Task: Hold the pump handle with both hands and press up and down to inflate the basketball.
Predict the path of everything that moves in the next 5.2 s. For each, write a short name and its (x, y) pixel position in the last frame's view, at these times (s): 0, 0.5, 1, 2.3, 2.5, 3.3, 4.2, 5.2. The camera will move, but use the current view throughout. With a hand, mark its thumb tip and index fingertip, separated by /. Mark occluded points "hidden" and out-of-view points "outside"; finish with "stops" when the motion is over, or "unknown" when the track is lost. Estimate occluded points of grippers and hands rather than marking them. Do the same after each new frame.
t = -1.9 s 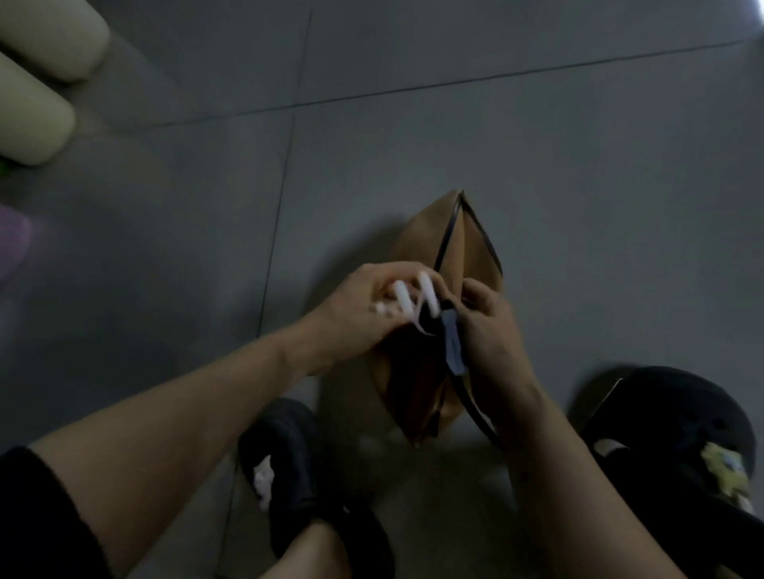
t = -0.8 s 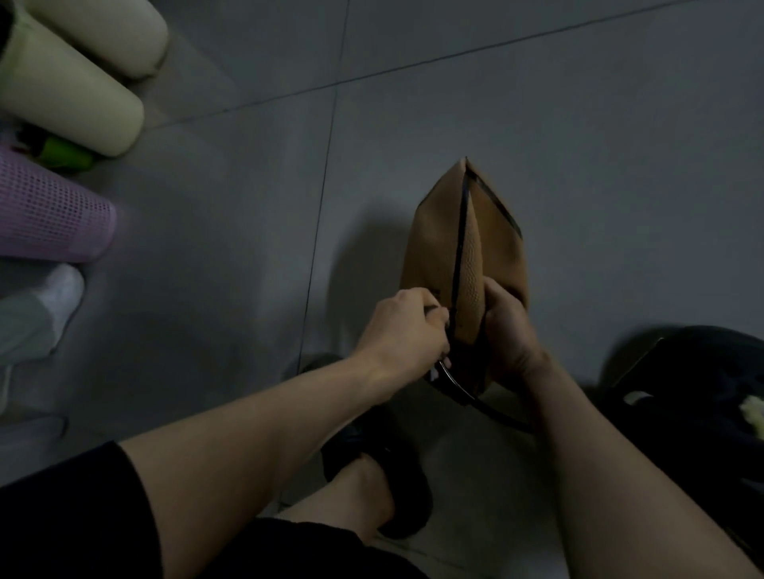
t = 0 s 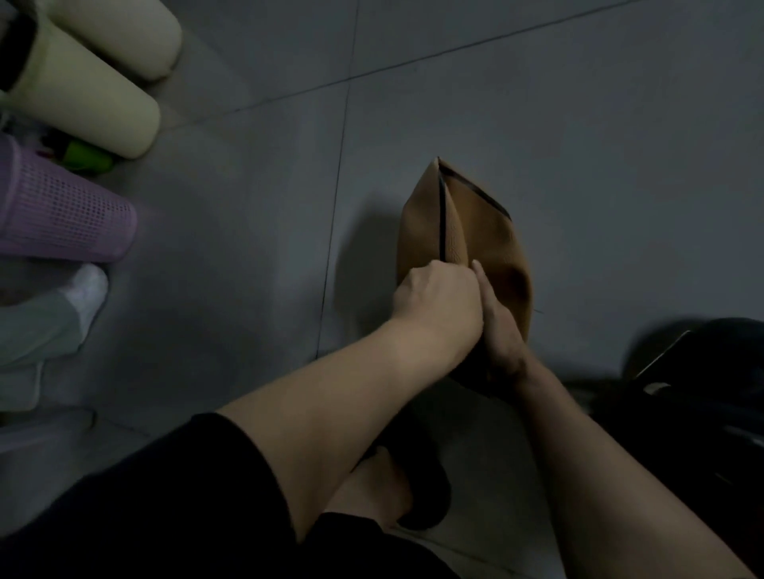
brown deflated basketball: (466, 265) (451, 276) (462, 268) (507, 276) (495, 279) (484, 300) (495, 288) (499, 288)
black floor pump with hose: (710, 432) (710, 432) (710, 432) (710, 432) (710, 432) outside outside outside
left hand: (463, 292)/(459, 302) (440, 301)/(434, 314) (442, 282)/(453, 293) (493, 275)/(475, 251) (488, 290)/(472, 261) (559, 318)/(555, 269) (562, 335)/(539, 287) (569, 316)/(568, 288)
right hand: (470, 264)/(454, 267) (454, 274)/(426, 285) (470, 254)/(455, 274) (531, 289)/(522, 283) (518, 286)/(516, 282) outside outside outside

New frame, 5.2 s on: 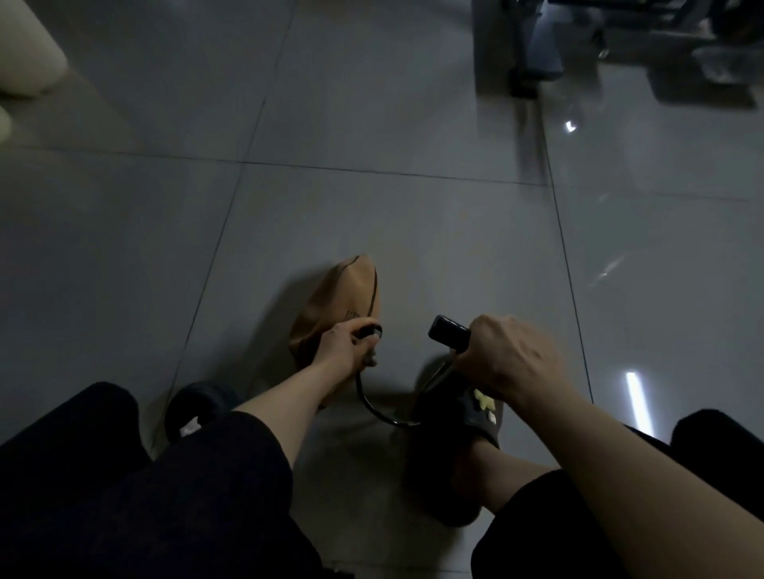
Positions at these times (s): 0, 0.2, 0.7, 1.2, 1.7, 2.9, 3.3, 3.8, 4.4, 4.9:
black floor pump with hose: (472, 346) (482, 318) (472, 342) (541, 273) (469, 344) (532, 290) (455, 345) (474, 329) (481, 358) (552, 299)
left hand: (375, 337)/(377, 323) (372, 335)/(374, 323) (375, 334)/(335, 308) (370, 333)/(334, 306) (371, 332)/(335, 306) (369, 325)/(362, 305) (380, 336)/(377, 319) (459, 268)/(450, 287) (451, 297)/(445, 340) (545, 286)/(531, 264)
right hand: (461, 347)/(475, 342) (465, 325)/(486, 322) (463, 343)/(474, 339) (500, 282)/(534, 275) (458, 347)/(472, 343) (508, 297)/(529, 290) (454, 344)/(462, 338) (457, 359)/(494, 342) (500, 365)/(525, 366) (589, 304)/(596, 312)

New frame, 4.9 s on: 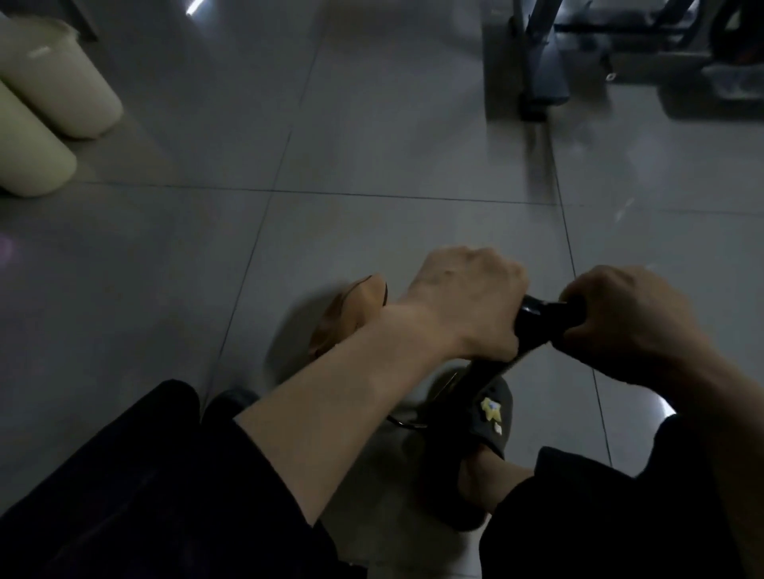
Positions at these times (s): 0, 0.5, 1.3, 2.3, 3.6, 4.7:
black floor pump with hose: (534, 320) (467, 374) (510, 341) (566, 306) (546, 325) (496, 389)
left hand: (519, 310)/(507, 292) (446, 359)/(445, 354) (484, 321)/(483, 319) (530, 272)/(527, 273) (504, 297)/(506, 290) (468, 371)/(467, 366)
right hand: (563, 325)/(569, 332) (482, 370)/(499, 373) (529, 343)/(548, 351) (587, 322)/(605, 322) (571, 339)/(593, 344) (523, 405)/(537, 405)

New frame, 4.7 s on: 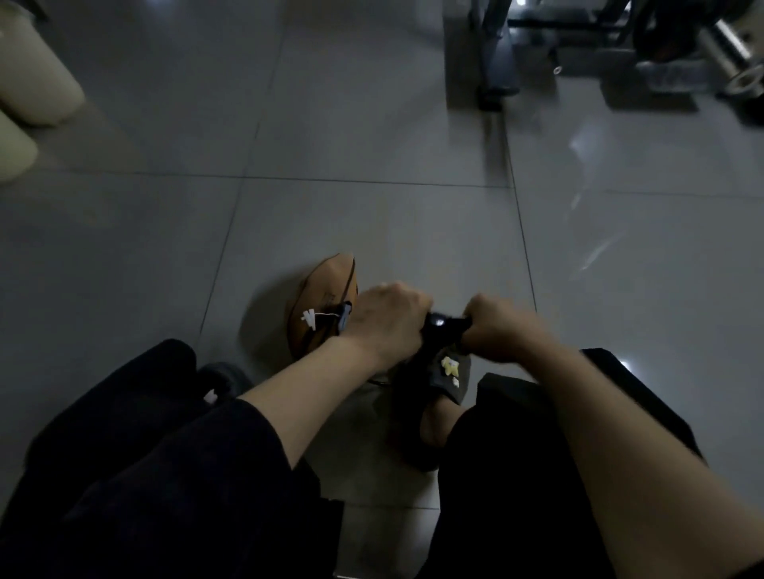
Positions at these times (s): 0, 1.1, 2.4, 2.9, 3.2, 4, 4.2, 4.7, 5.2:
black floor pump with hose: (442, 330) (431, 332) (496, 264) (444, 337) (474, 321) (447, 333) (470, 333) (468, 308) (461, 337)
left hand: (419, 316)/(418, 313) (410, 312)/(410, 313) (460, 237)/(463, 232) (425, 314)/(424, 316) (456, 303)/(449, 293) (429, 310)/(428, 314) (451, 309)/(448, 306) (447, 284)/(444, 285) (441, 315)/(438, 314)
right hand: (463, 342)/(473, 340) (446, 333)/(465, 333) (509, 269)/(523, 271) (459, 339)/(466, 337) (491, 329)/(501, 330) (462, 336)/(468, 335) (486, 342)/(494, 339) (481, 313)/(496, 312) (472, 350)/(480, 343)

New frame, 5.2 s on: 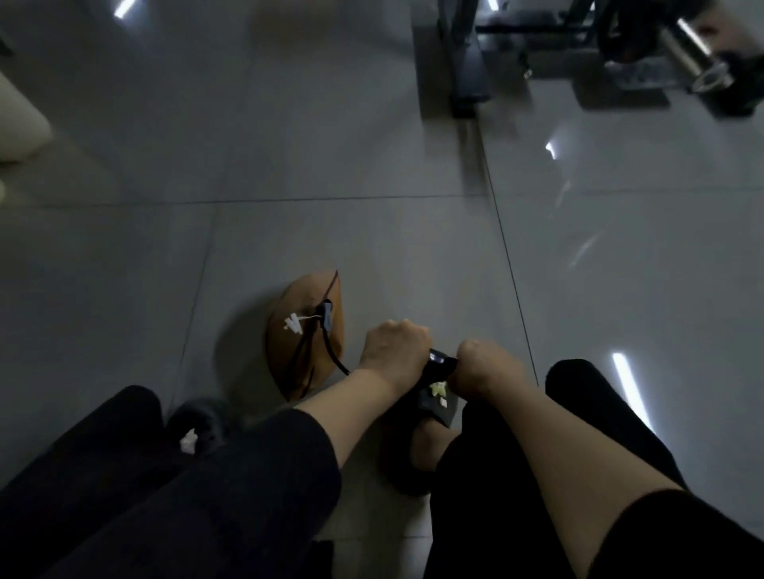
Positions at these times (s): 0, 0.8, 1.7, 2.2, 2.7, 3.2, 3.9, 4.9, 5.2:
black floor pump with hose: (439, 364) (439, 338) (424, 361) (433, 366) (445, 315) (420, 353) (433, 334) (453, 294) (416, 351)
left hand: (417, 343)/(415, 341) (414, 314)/(415, 317) (396, 340)/(398, 338) (409, 345)/(408, 345) (414, 290)/(412, 288) (400, 334)/(398, 334) (403, 309)/(405, 309) (416, 269)/(418, 275) (390, 329)/(395, 336)
right hand: (452, 377)/(460, 368) (452, 346)/(464, 343) (442, 362)/(455, 359) (447, 374)/(454, 368) (463, 318)/(477, 318) (430, 353)/(443, 353) (448, 331)/(466, 332) (471, 303)/(488, 299) (432, 353)/(450, 356)

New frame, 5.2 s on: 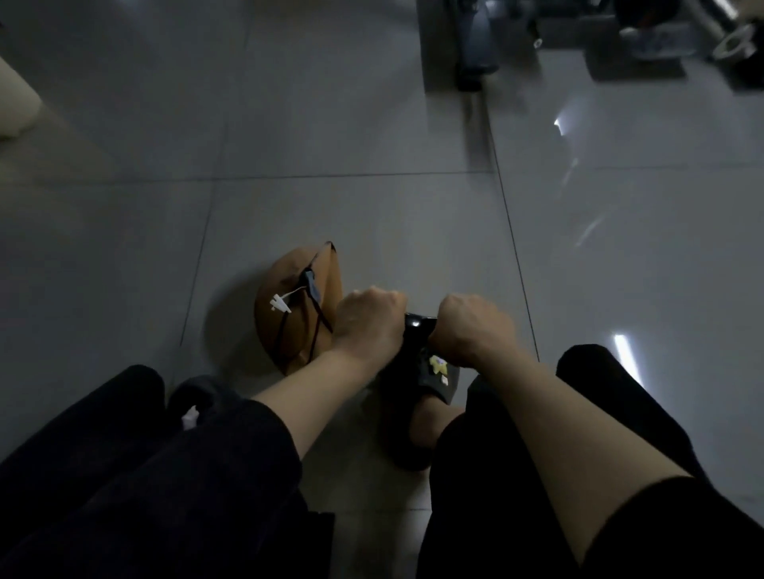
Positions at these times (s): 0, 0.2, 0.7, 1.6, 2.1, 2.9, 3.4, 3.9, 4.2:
black floor pump with hose: (417, 328) (401, 337) (448, 311) (434, 330) (484, 255) (428, 323) (455, 294) (423, 326) (418, 329)
left hand: (389, 305)/(395, 313) (384, 318)/(383, 324) (419, 290)/(418, 285) (412, 309)/(412, 310) (445, 231)/(442, 240) (403, 310)/(405, 310) (424, 277)/(420, 273) (397, 304)/(401, 312) (398, 312)/(398, 314)
right hand: (433, 330)/(452, 333) (410, 337)/(426, 338) (469, 316)/(481, 319) (445, 334)/(461, 335) (502, 284)/(513, 277) (443, 326)/(457, 325) (476, 315)/(484, 300) (437, 326)/(457, 323) (432, 328)/(444, 328)

